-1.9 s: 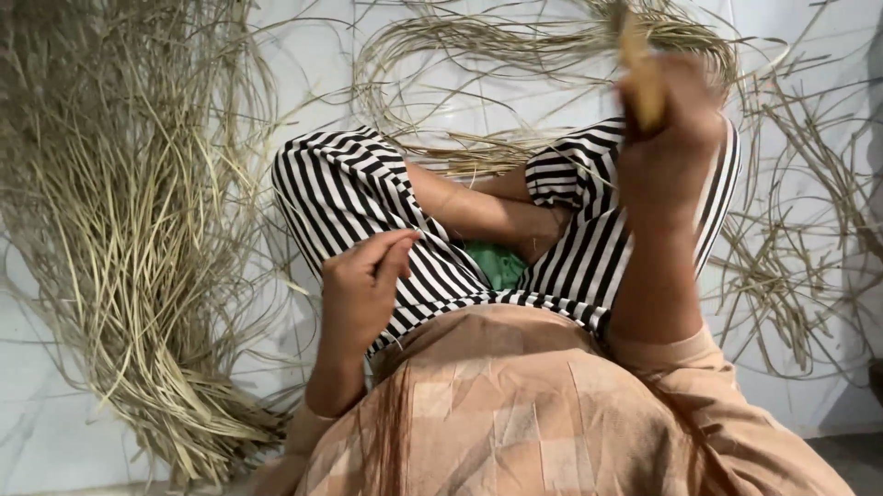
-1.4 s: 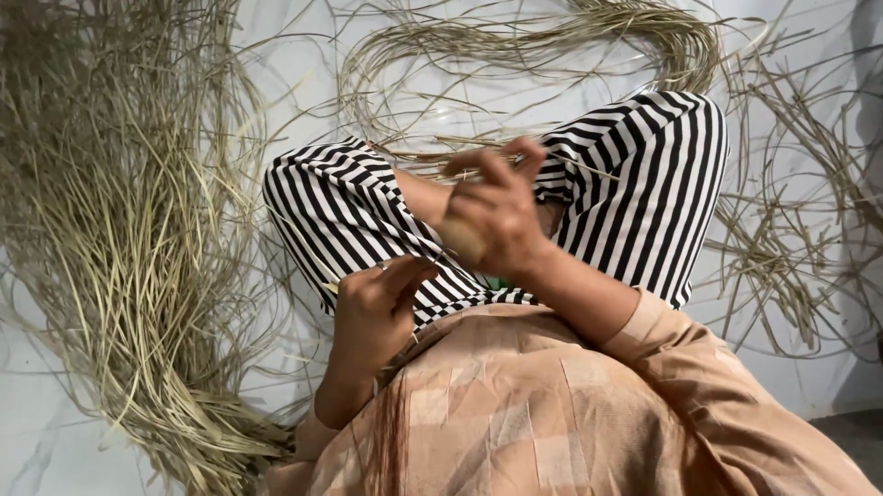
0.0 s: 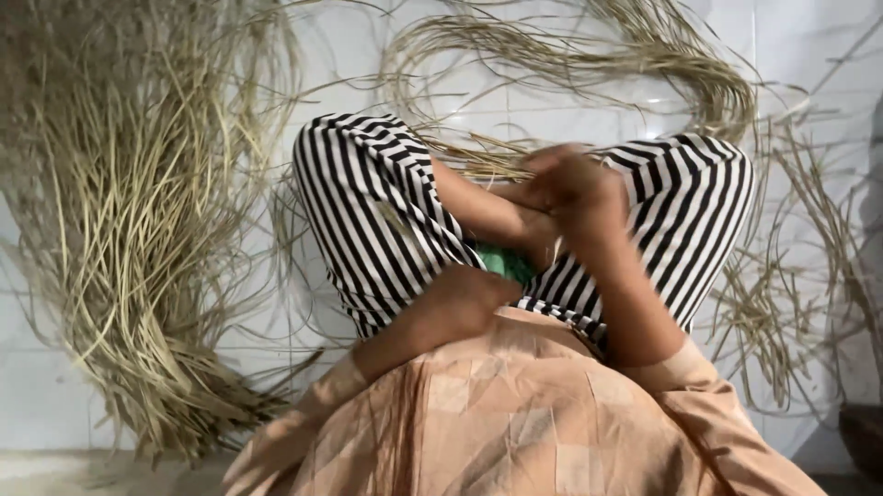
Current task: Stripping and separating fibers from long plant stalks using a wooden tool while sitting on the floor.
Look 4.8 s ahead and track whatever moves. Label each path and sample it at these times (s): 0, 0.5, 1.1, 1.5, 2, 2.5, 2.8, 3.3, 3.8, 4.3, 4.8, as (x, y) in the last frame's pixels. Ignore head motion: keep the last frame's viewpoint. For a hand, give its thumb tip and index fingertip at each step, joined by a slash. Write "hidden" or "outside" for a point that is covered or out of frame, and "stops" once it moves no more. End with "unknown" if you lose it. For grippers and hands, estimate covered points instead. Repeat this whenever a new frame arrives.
flat bamboo scraper: (577, 190) (538, 151) (628, 233) (521, 194) (632, 131) outside outside (617, 160) (546, 226) (523, 182) (626, 63)
few long dried fiber strips: (531, 262) (433, 208) (481, 237) (450, 244) outside outside (342, 114) (525, 168) (477, 142) (501, 202) (537, 176)
left hand: (490, 314)/(507, 301) (354, 237)/(350, 240) (413, 174)/(423, 188) (381, 141)/(369, 125) outside/(564, 3) unknown
right hand: (547, 179)/(540, 171) (512, 163)/(519, 149) (581, 165)/(561, 164) (482, 199)/(481, 195) (590, 119)/(598, 24) outside outside (595, 113)/(599, 104) (518, 193)/(520, 223) (507, 176)/(503, 165) (628, 45)/(606, 61)

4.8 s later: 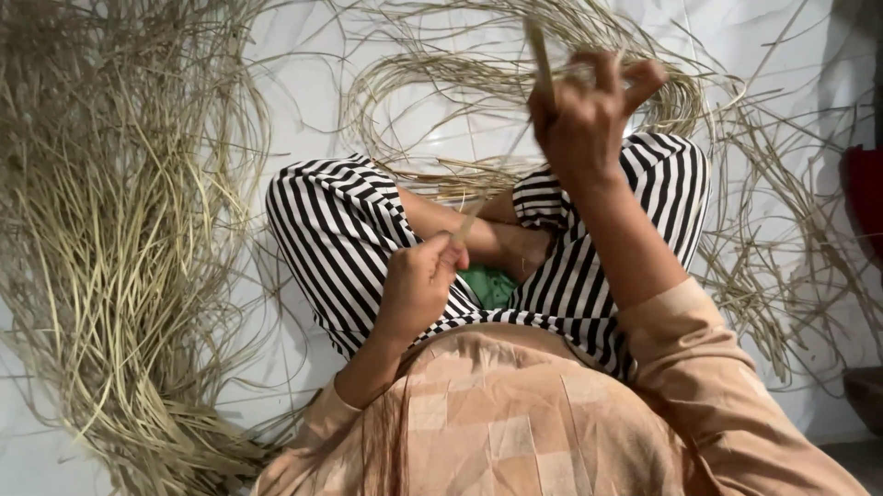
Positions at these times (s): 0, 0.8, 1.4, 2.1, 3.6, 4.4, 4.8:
flat bamboo scraper: (545, 83) (585, 79) (550, 126) (579, 80) (522, 143) (574, 74) (426, 320)
few long dried fiber strips: (483, 196) (494, 196) (501, 201) (505, 197) (482, 229) (499, 211) (462, 231)
left hand: (460, 248)/(461, 269) (450, 270)/(455, 300) (443, 296)/(446, 315) (423, 310)/(432, 337) (430, 314)/(443, 328) (444, 318)/(455, 337) (434, 314)/(444, 302)
right hand: (542, 67)/(529, 83) (558, 75)/(557, 110) (544, 92)/(525, 104) (574, 51)/(566, 93) (496, 142)/(503, 178) (567, 56)/(555, 81) (414, 274)/(418, 272)

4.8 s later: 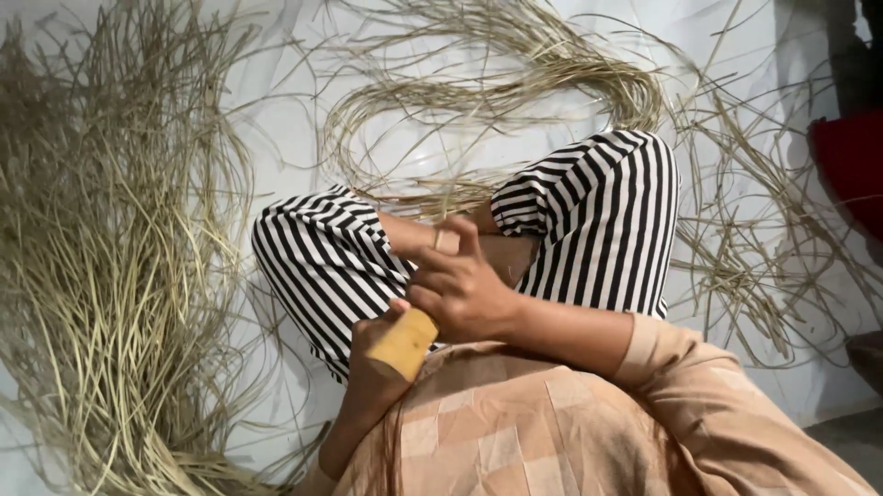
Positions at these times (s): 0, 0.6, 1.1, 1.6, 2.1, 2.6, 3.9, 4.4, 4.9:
flat bamboo scraper: (411, 338) (554, 53) (447, 264) (468, 205) (486, 185) (550, 103) (448, 263) (521, 99) (473, 107)
few long dried fiber strips: (440, 245) (476, 218) (434, 304) (449, 252) (455, 250) (435, 244) (427, 307) (465, 244) (452, 241)
left hand: (420, 330)/(430, 317) (425, 340)/(440, 359) (429, 330)/(439, 336) (421, 331)/(432, 339) (414, 346)/(427, 361) (400, 351)/(413, 361) (416, 342)/(426, 350) (365, 353)/(372, 346) (459, 263)/(406, 205)
right hand: (395, 293)/(399, 291) (543, 51)/(538, 95) (425, 228)/(438, 242) (465, 167)/(464, 180) (468, 156)/(475, 196) (539, 106)/(549, 91) (423, 239)/(434, 247) (509, 104)/(513, 135) (479, 120)/(488, 140)

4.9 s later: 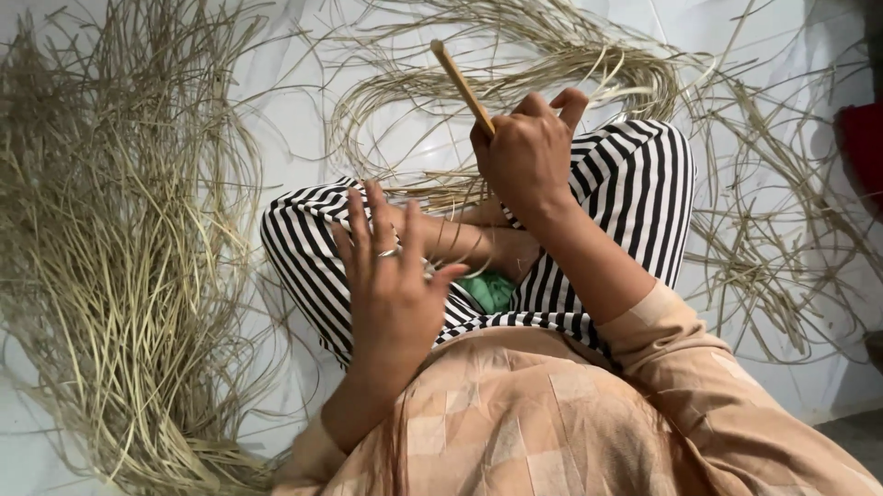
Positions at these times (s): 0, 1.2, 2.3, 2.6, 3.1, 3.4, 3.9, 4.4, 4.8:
flat bamboo scraper: (472, 102) (588, 148) (521, 229) (436, 224) (419, 257) (518, 93) (420, 279) (443, 264) (479, 197)
few long dried fiber strips: (453, 237) (429, 187) (412, 206) (429, 253) (466, 198) (449, 224) (463, 200) (439, 227) (445, 253)
left hand: (458, 258)/(404, 201) (319, 280)/(331, 275) (382, 246)/(400, 262) (409, 263)/(423, 276) (410, 287)/(420, 292) (384, 318)/(397, 327) (404, 313)/(415, 315) (393, 300)/(397, 308) (396, 329)/(411, 327)
right hand: (478, 115)/(487, 134) (538, 129)/(538, 135) (461, 219)/(447, 232) (421, 216)/(434, 228) (401, 232)/(419, 245) (503, 87)/(502, 78) (399, 248)/(423, 259) (414, 219)/(419, 220) (458, 177)/(463, 185)

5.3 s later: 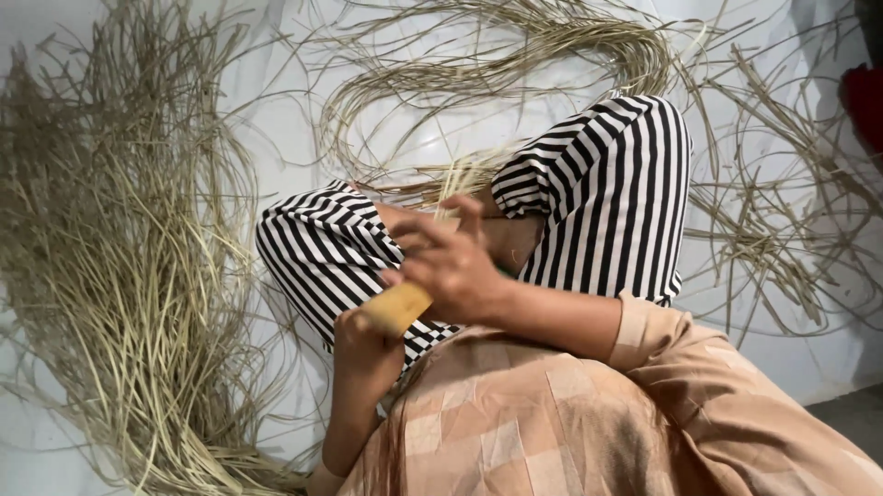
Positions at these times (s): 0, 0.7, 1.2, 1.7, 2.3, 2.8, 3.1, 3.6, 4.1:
flat bamboo scraper: (402, 304) (394, 310) (492, 122) (397, 317) (520, 81) (378, 327) (441, 236) (457, 205) (466, 209)
few long dried fiber strips: (450, 190) (459, 190) (438, 238) (456, 201) (399, 251) (433, 221) (390, 289) (398, 257) (397, 279)
left hand: (403, 315)/(408, 304) (386, 324)/(395, 317) (383, 339)/(403, 341) (396, 329)/(399, 311) (271, 401)/(291, 405) (371, 331)/(379, 326) (345, 357)/(353, 361) (335, 329)/(345, 350) (307, 368)/(321, 383)
right hand: (380, 267)/(398, 277) (381, 284)/(388, 289) (478, 106)/(483, 147) (381, 278)/(397, 290) (502, 73)/(506, 123) (380, 297)/(369, 294) (408, 218)/(416, 237) (443, 192)/(439, 185) (431, 204)/(443, 209)

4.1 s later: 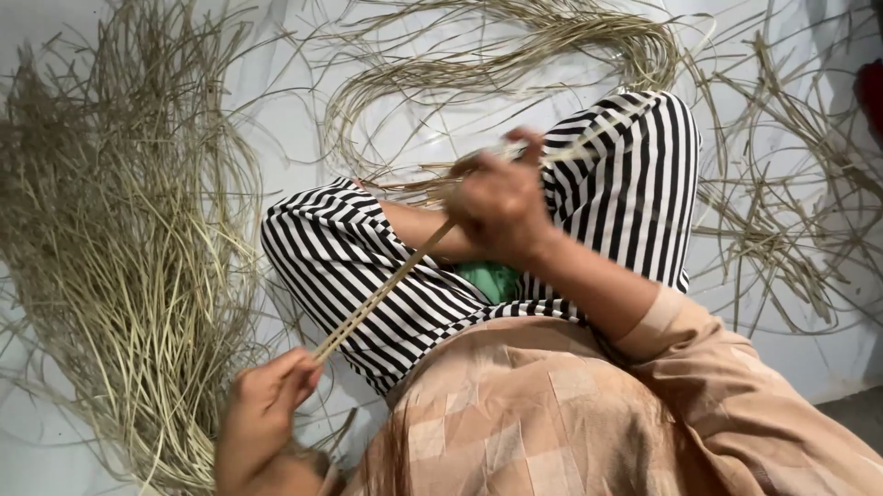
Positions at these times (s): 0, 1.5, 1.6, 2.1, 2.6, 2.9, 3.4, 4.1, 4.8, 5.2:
flat bamboo scraper: (466, 207) (437, 168) (470, 127) (382, 323) (501, 78) (415, 272) (476, 145) (413, 270) (393, 297) (468, 163)
few long dried fiber strips: (397, 277) (433, 232) (443, 215) (457, 231) (454, 213) (448, 186) (438, 228) (469, 172) (445, 199) (433, 245)
left hand: (309, 366)/(323, 381) (407, 281)/(414, 313) (402, 293)/(408, 326) (408, 304)/(396, 297) (404, 302)/(410, 337) (396, 292)/(399, 299) (396, 312)/(404, 329) (394, 325)/(397, 328) (398, 320)/(404, 310) (391, 336)/(403, 347)
right hand: (430, 201)/(443, 207) (433, 163)/(456, 178) (462, 104)/(472, 113) (369, 280)/(375, 270) (485, 64)/(498, 91) (407, 225)/(415, 228) (465, 116)/(465, 141) (397, 228)/(409, 237) (391, 269)/(397, 270) (448, 133)/(454, 166)

